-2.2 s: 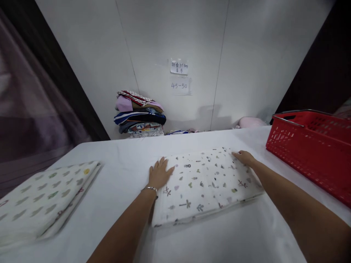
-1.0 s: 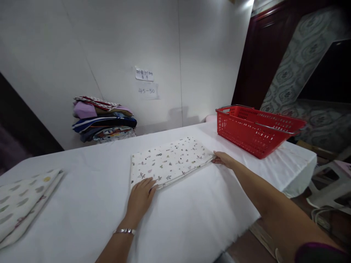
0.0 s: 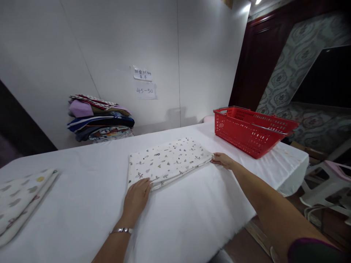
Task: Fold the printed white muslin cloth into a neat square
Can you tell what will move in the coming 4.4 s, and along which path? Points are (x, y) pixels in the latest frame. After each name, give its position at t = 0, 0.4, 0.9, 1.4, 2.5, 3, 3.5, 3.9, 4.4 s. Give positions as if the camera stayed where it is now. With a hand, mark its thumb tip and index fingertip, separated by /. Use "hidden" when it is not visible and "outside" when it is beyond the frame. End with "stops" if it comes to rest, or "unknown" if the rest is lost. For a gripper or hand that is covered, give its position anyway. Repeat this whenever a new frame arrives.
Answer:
left hand: (151, 184)/(152, 182) (151, 185)/(152, 182) (152, 186)/(153, 182) (150, 190)/(153, 183) (131, 201)/(137, 191) (137, 195)/(136, 201) (135, 192)/(137, 199) (133, 199)/(132, 204) (130, 197)/(131, 207)
right hand: (211, 159)/(211, 156) (213, 158)/(214, 155) (212, 155)/(212, 157) (213, 157)/(212, 155) (165, 184)/(161, 183) (141, 190)/(139, 195) (142, 189)/(139, 192) (140, 189)/(138, 193) (140, 198)/(135, 199)

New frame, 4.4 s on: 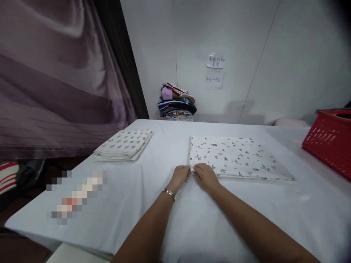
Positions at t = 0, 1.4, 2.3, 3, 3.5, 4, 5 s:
white muslin cloth with small mixed prints: (235, 157) (227, 156) (228, 156) (234, 150) (241, 150) (234, 109) (222, 160)
left hand: (190, 168)/(189, 175) (188, 166)/(187, 164) (188, 168)/(200, 166) (188, 153)/(193, 143) (185, 108)/(181, 99) (179, 90)/(178, 80) (179, 177)/(188, 171)
right hand: (196, 173)/(192, 171) (285, 181)/(283, 173) (288, 177)/(273, 170) (298, 163)/(288, 158) (340, 113)/(333, 111) (317, 92)/(319, 83) (286, 189)/(275, 180)

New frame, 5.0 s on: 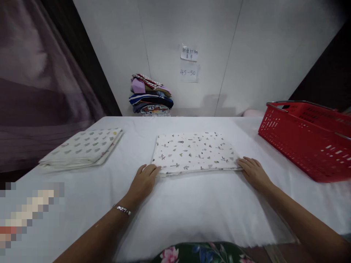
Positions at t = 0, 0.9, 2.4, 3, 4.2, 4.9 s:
left hand: (152, 175)/(161, 168) (182, 170)/(190, 168) (193, 172)/(195, 173) (196, 172)/(200, 171) (193, 166)/(194, 162) (186, 170)/(186, 171)
right hand: (244, 169)/(236, 164) (219, 167)/(212, 165) (202, 168)/(199, 169) (203, 168)/(200, 168) (204, 171)/(202, 171) (203, 171)/(202, 172)

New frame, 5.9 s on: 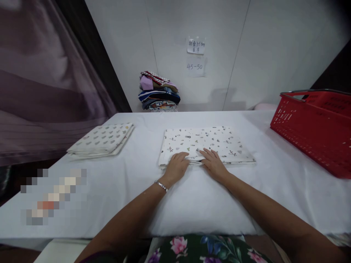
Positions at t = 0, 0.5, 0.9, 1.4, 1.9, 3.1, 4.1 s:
left hand: (187, 164)/(190, 164) (186, 165)/(190, 165) (187, 164)/(188, 166) (187, 165)/(189, 167) (187, 166)/(191, 168) (181, 170)/(185, 169) (170, 171)/(175, 170)
right hand: (203, 163)/(202, 165) (203, 164)/(201, 164) (203, 164)/(202, 164) (203, 164)/(201, 164) (203, 164)/(202, 165) (193, 166)/(193, 168) (185, 168)/(185, 169)

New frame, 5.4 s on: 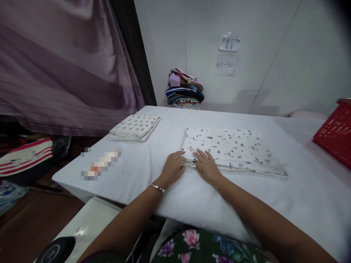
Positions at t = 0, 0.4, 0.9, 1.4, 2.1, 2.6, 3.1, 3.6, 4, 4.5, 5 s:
white muslin cloth with small mixed prints: (229, 150) (229, 150) (229, 150) (228, 149) (219, 145) (218, 147) (218, 144) (219, 145) (219, 147) stops
left hand: (183, 166)/(187, 162) (182, 167)/(184, 165) (182, 168)/(184, 164) (188, 165)/(191, 162) (186, 164)/(191, 163) (186, 166)/(190, 164) (189, 165)/(194, 162) (223, 163)/(231, 163) (247, 163)/(251, 163) (249, 167)/(252, 169) (250, 166)/(251, 167)
right hand: (196, 165)/(195, 166) (196, 166)/(195, 166) (196, 166)/(195, 166) (194, 166)/(194, 166) (193, 166)/(195, 164) (233, 166)/(232, 165) (274, 172)/(269, 171) (278, 170)/(270, 169) (277, 167)/(272, 169) (284, 171)/(276, 170) (276, 178)/(271, 173)

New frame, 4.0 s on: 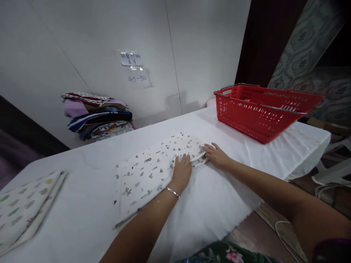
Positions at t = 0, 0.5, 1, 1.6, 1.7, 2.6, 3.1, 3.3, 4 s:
left hand: (188, 169)/(192, 165) (191, 171)/(194, 171) (192, 169)/(194, 169) (192, 170)/(194, 169) (191, 170)/(194, 169) (198, 173)/(195, 171) (194, 171)/(196, 171) (194, 171)/(197, 172) (197, 173)/(199, 172)
right hand: (208, 157)/(207, 159) (213, 157)/(209, 159) (210, 167)/(206, 165) (203, 169)/(200, 167) (202, 169)/(199, 166) (201, 170)/(201, 171) stops

